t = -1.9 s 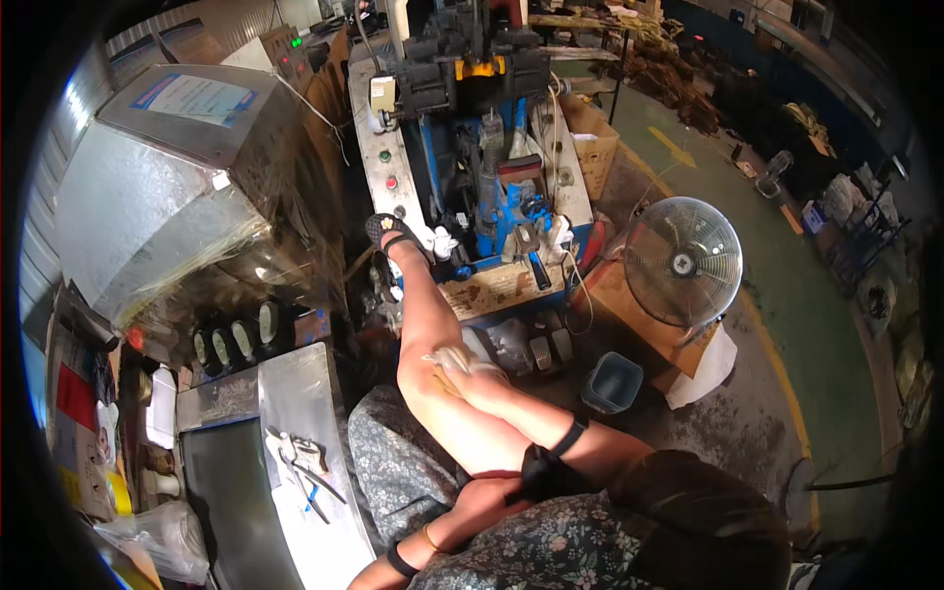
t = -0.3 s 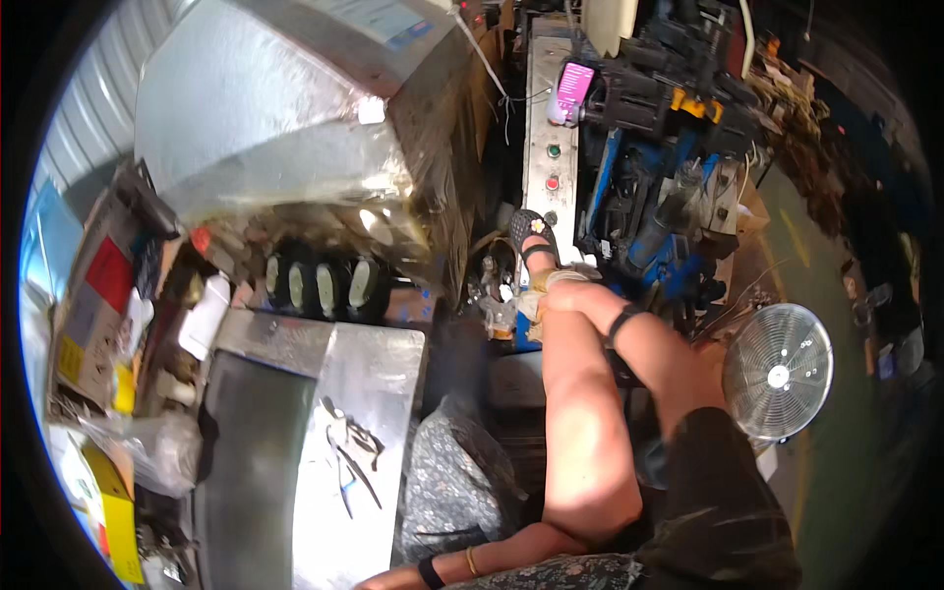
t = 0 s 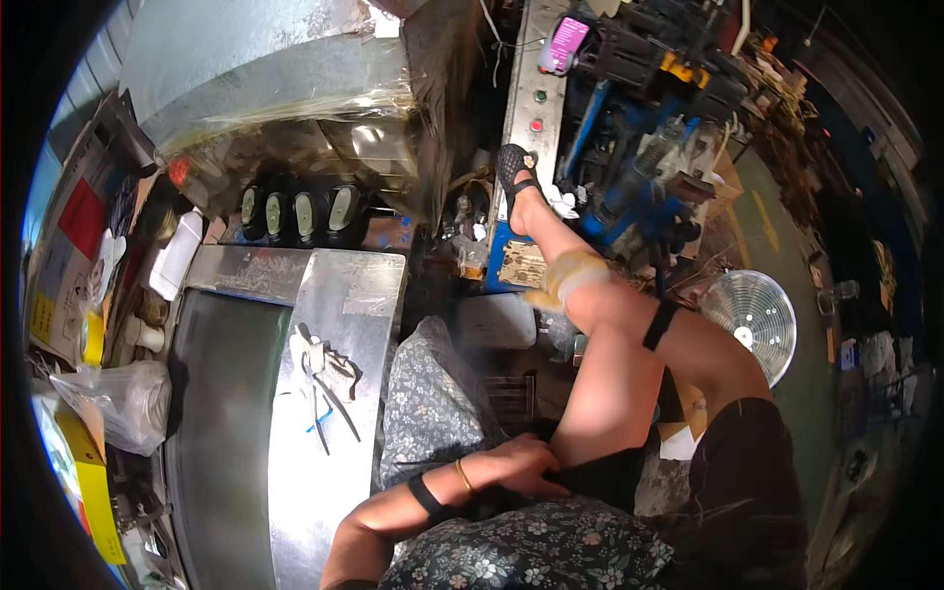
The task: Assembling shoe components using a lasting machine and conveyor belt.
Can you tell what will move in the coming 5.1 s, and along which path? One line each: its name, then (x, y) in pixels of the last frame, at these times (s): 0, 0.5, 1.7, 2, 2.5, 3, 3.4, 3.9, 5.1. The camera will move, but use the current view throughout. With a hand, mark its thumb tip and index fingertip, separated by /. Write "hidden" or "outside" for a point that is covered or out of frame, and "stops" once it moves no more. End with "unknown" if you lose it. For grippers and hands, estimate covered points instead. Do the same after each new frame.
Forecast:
yellow and white cloth rag: (565, 277) (526, 453) (618, 403) (564, 280) (499, 221) (572, 383) (581, 405) (645, 451) (599, 335)
left hand: (561, 496)/(550, 472) (513, 501)/(503, 490) (551, 494)/(559, 481) (545, 500)/(548, 488) (517, 495)/(512, 494) (540, 487)/(519, 483) (555, 492)/(537, 485) (559, 472)/(542, 467) (444, 434)/(453, 418)
right hand: (538, 314)/(542, 300) (535, 472)/(534, 468) (608, 414)/(595, 396) (569, 299)/(562, 296) (501, 225)/(506, 223) (569, 404)/(563, 382) (581, 449)/(578, 435) (631, 475)/(621, 458) (602, 330)/(597, 315)

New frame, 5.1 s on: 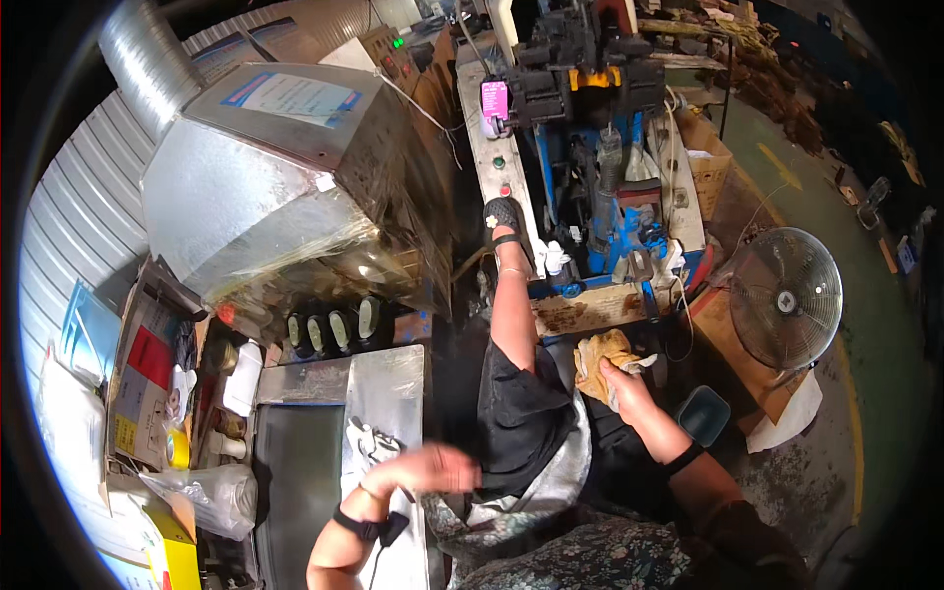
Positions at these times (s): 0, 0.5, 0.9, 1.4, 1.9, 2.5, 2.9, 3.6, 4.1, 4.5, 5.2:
yellow and white cloth rag: (605, 364) (510, 270) (499, 387) (524, 372) (501, 343) (499, 308) (507, 359) (510, 305) (510, 512) (528, 327) (521, 410)
left hand: (467, 482)/(478, 469) (498, 442)/(502, 448) (516, 483)/(510, 485) (554, 486)/(542, 489) (575, 490)/(560, 493) (544, 520)/(546, 515) (536, 515)/(533, 513) (532, 486)/(526, 466) (497, 542)/(497, 530) (493, 529)/(480, 514) (504, 551)/(488, 534)
right hand: (603, 359)/(599, 346) (494, 292)/(505, 289) (501, 391)/(484, 362) (532, 370)/(512, 354) (510, 371)/(507, 366) (502, 316)/(513, 307) (518, 348)/(515, 335) (511, 311)/(516, 311) (524, 528)/(518, 515) (550, 364)/(535, 340) (515, 470)/(507, 461)

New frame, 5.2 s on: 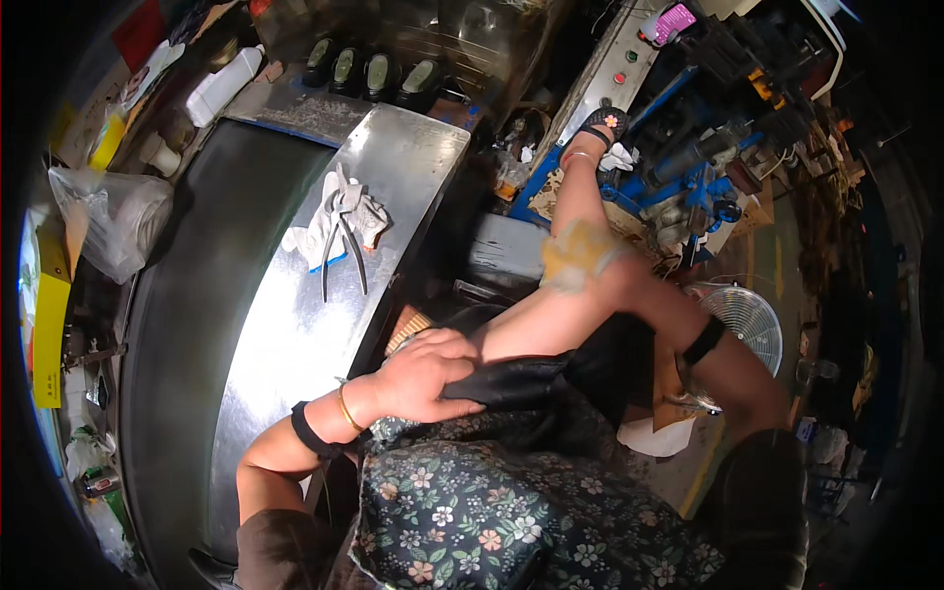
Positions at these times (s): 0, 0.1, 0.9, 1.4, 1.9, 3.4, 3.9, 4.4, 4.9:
yellow and white cloth rag: (577, 255) (512, 303) (414, 349) (554, 199) (511, 351) (527, 261) hidden hidden hidden
left hand: (482, 402)/(471, 373) (464, 424)/(445, 402) (450, 432)/(447, 409) (455, 414)/(454, 385) (472, 411)/(488, 381) (508, 418)/(520, 397) (512, 409)/(528, 392) (508, 415)/(527, 382) (520, 389)/(522, 373)
right hand: (533, 312)/(521, 298) (490, 347)/(480, 331) (439, 369)/(441, 369) (555, 202)/(548, 194) (531, 359)/(508, 329) (540, 250)/(524, 251) (481, 374)/(481, 371) (465, 388)/(463, 385) (485, 374)/(482, 373)

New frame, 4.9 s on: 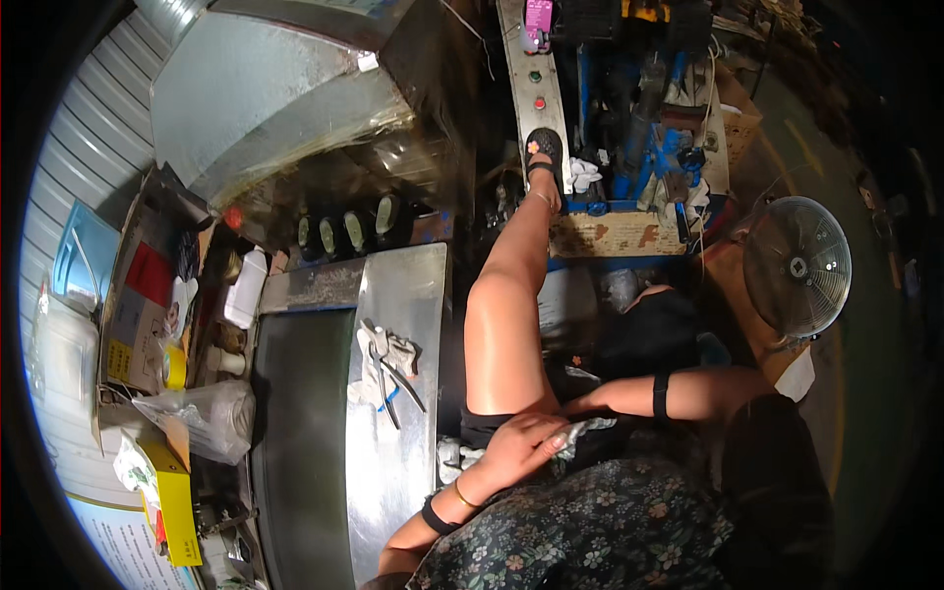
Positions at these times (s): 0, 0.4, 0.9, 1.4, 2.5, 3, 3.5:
yellow and white cloth rag: hidden hidden (541, 383) (518, 224) (664, 310) (639, 379) (684, 379)
left hand: (562, 441)/(564, 425) (561, 443)/(563, 426) (522, 438)/(512, 408) (531, 395)/(511, 354) (622, 367)/(590, 275) (616, 358)/(614, 343) (658, 398)/(667, 375)
right hand: (562, 429)/(564, 428) (563, 393)/(565, 386) (539, 412)/(523, 399) (517, 239)/(517, 218) (702, 310)/(650, 292) (660, 387)/(647, 376) (708, 377)/(702, 366)

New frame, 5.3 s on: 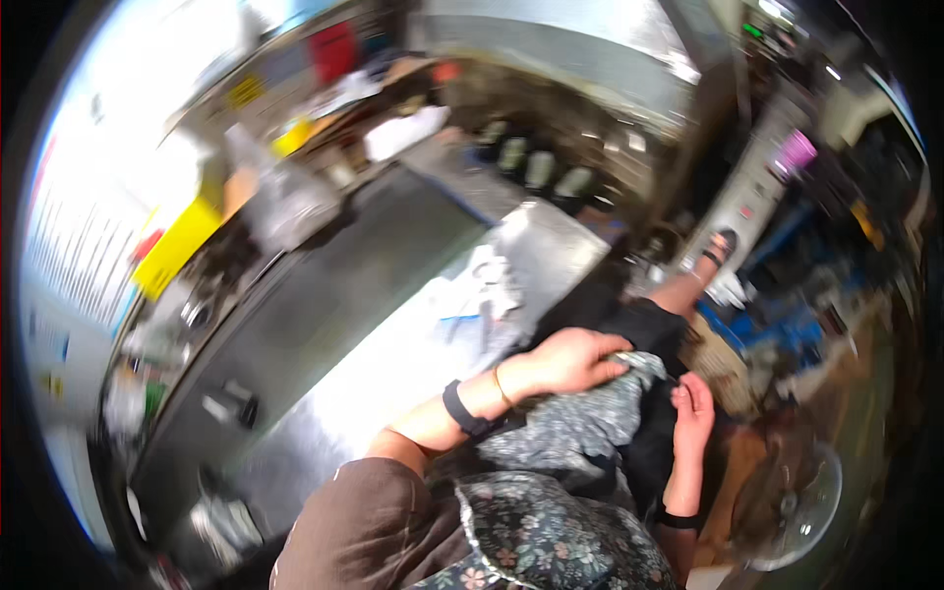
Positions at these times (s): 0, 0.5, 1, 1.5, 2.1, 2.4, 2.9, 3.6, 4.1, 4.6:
black lasted shoe with white insole: (232, 403) (203, 413) (230, 381) (257, 358) (577, 406) (621, 385) (591, 349) (592, 369) (576, 387) (550, 362)
left hand: (621, 373)/(624, 354) (253, 397)/(225, 408) (252, 397)/(224, 387) (271, 362)/(286, 359) (595, 318)/(606, 339) (591, 327)/(603, 339) (571, 326)/(573, 300) (572, 340)/(572, 316) (523, 316)/(538, 323) (530, 344)/(525, 317)
right hand: (681, 391)/(688, 375) (557, 411)/(560, 387) (542, 458)/(541, 437) (539, 444)/(537, 422) (593, 372)/(599, 344) (594, 353)/(594, 337) (582, 400)/(577, 408) (584, 381)/(577, 370) (563, 376)/(579, 362) (544, 368)/(567, 356)

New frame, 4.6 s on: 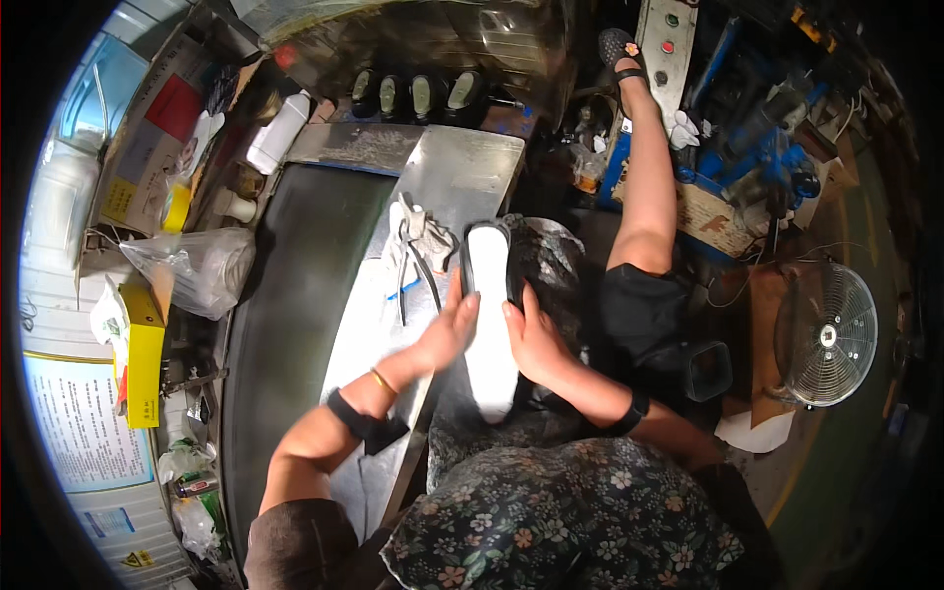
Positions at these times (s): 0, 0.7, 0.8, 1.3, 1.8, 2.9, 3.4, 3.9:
black lasted shoe with white insole: (490, 317) (503, 325) (500, 329) (489, 314) (496, 331) (582, 210) (494, 87) (493, 94)
left hand: (477, 289)/(463, 260) (501, 227)/(514, 235) (507, 250)/(508, 243) (496, 249)/(508, 239) (482, 244)/(498, 233) (432, 281)/(412, 253) (430, 290)/(410, 264) (427, 289)/(408, 260)
right hand: (506, 307)/(528, 280) (547, 213)/(513, 214) (514, 229)/(489, 230) (504, 242)/(483, 237) (496, 246)/(483, 241) (704, 235)/(698, 203) (497, 120)/(517, 110) (636, 245)/(671, 217)

